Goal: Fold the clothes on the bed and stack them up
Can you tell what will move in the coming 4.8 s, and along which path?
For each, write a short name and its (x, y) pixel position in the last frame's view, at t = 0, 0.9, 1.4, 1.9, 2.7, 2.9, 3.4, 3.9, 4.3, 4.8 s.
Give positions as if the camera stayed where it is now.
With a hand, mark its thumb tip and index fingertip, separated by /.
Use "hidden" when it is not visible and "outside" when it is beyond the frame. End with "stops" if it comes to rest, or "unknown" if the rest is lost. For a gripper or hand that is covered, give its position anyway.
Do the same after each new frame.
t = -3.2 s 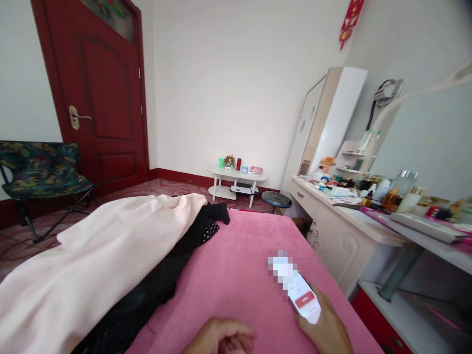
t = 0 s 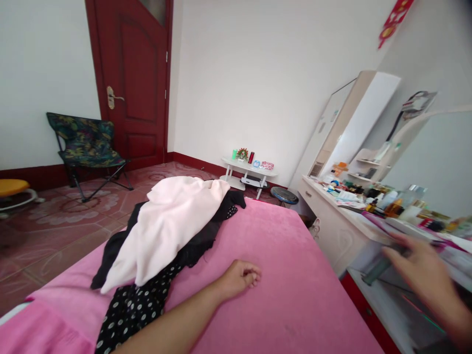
pale pink sweatshirt: (171, 221) (177, 220) (214, 191) (252, 282) (250, 267) stops
plain black garment: (210, 228) (210, 228) (210, 228) (210, 228) (196, 195) (198, 193) (194, 192) (203, 192) (205, 196) (195, 202)
left hand: (262, 276)/(264, 277) (184, 194)/(176, 187) (242, 156)/(241, 158) (229, 253)/(235, 241) (179, 187)/(186, 187) (177, 189)/(185, 185) (185, 177)/(186, 177) (201, 199)/(198, 188) (205, 204)/(203, 193) (208, 231)/(214, 218)
right hand: (391, 248)/(391, 238) (252, 271)/(247, 260) (264, 260)/(262, 251) (291, 255)/(289, 245) (226, 290)/(225, 277) (225, 290)/(225, 276) (220, 290)/(224, 274) (227, 279)/(227, 273) (223, 287)/(225, 273) (228, 290)/(227, 276)

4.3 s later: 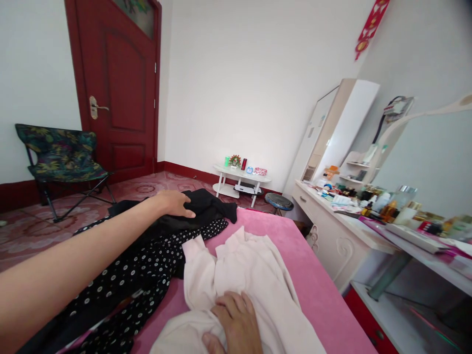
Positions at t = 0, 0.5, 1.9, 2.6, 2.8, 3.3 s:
pale pink sweatshirt: (243, 287) (243, 287) (249, 317) (312, 320) (297, 308) (240, 321)
plain black garment: (184, 213) (165, 226) stops
left hand: (187, 222)/(186, 208) (188, 257)/(197, 239) (199, 321)/(193, 321) unknown
right hand: (204, 337)/(208, 314) (209, 345)/(208, 323) outside/(288, 323) (462, 338)/(410, 274) (437, 268)/(406, 234) outside

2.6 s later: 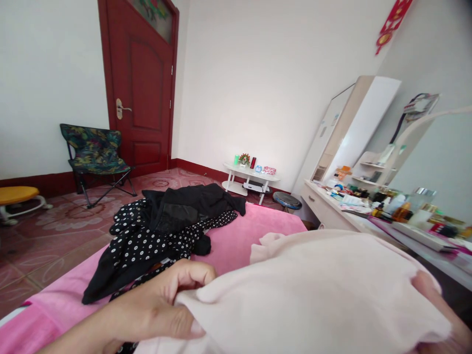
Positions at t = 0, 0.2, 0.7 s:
pale pink sweatshirt: (310, 295) (297, 284) (247, 297)
left hand: (204, 342)/(205, 316) (213, 293)/(205, 282) (196, 260)/(193, 260)
right hand: (411, 281)/(387, 246) (396, 232)/(385, 214) outside/(205, 316)

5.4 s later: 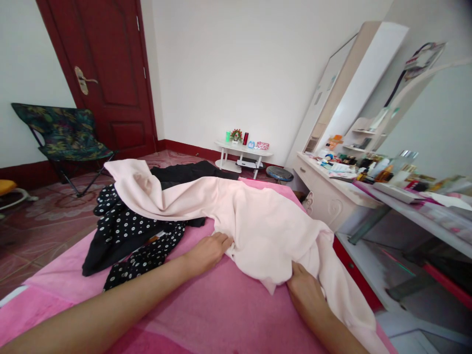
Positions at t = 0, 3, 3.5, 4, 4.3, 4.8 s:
pale pink sweatshirt: (265, 231) (248, 257) (249, 257) (244, 255) (245, 247) (245, 247)
left hand: (219, 250)/(232, 245) (181, 237)/(203, 240) (168, 241)/(186, 246) (198, 245)/(206, 248) (232, 214)/(229, 204) (227, 212)/(223, 203)
right hand: (296, 279)/(283, 271) (311, 306)/(292, 298) (319, 326)/(310, 321) (276, 267)/(268, 251) (254, 232)/(261, 216) (257, 211)/(260, 204)

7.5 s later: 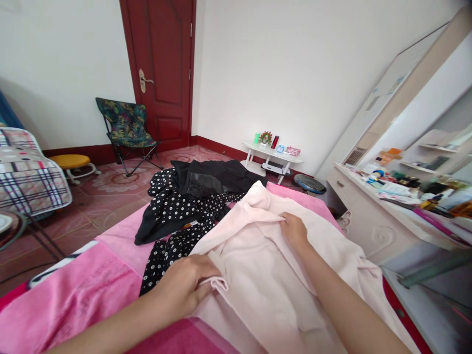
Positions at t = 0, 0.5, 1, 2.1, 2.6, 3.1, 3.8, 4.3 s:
pale pink sweatshirt: (277, 270) (275, 273) (278, 271) (306, 277) (305, 288) (313, 294) (287, 258) (287, 242)
left hand: (217, 283)/(227, 287) (207, 249)/(204, 259) (231, 262)/(236, 267) (260, 323)/(244, 311) (237, 245)/(233, 242) (247, 280)/(253, 278) (263, 226)/(267, 217) (265, 231)/(270, 221)
right hand: (284, 221)/(277, 218) (275, 219)/(277, 223) (294, 203)/(297, 205) (262, 279)/(270, 292) (257, 285)/(245, 274) (236, 324)/(219, 305) (294, 208)/(290, 206) (283, 198)/(281, 198)

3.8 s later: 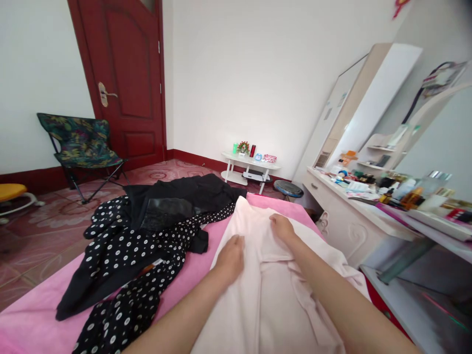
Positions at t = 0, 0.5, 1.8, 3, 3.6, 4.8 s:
pale pink sweatshirt: (273, 280) (273, 258) (284, 274) stops
left hand: (242, 250)/(247, 236) (245, 255)/(250, 240) (235, 253)/(245, 250) stops
right hand: (274, 221)/(270, 218) (262, 211)/(261, 210) (247, 254)/(248, 240) stops

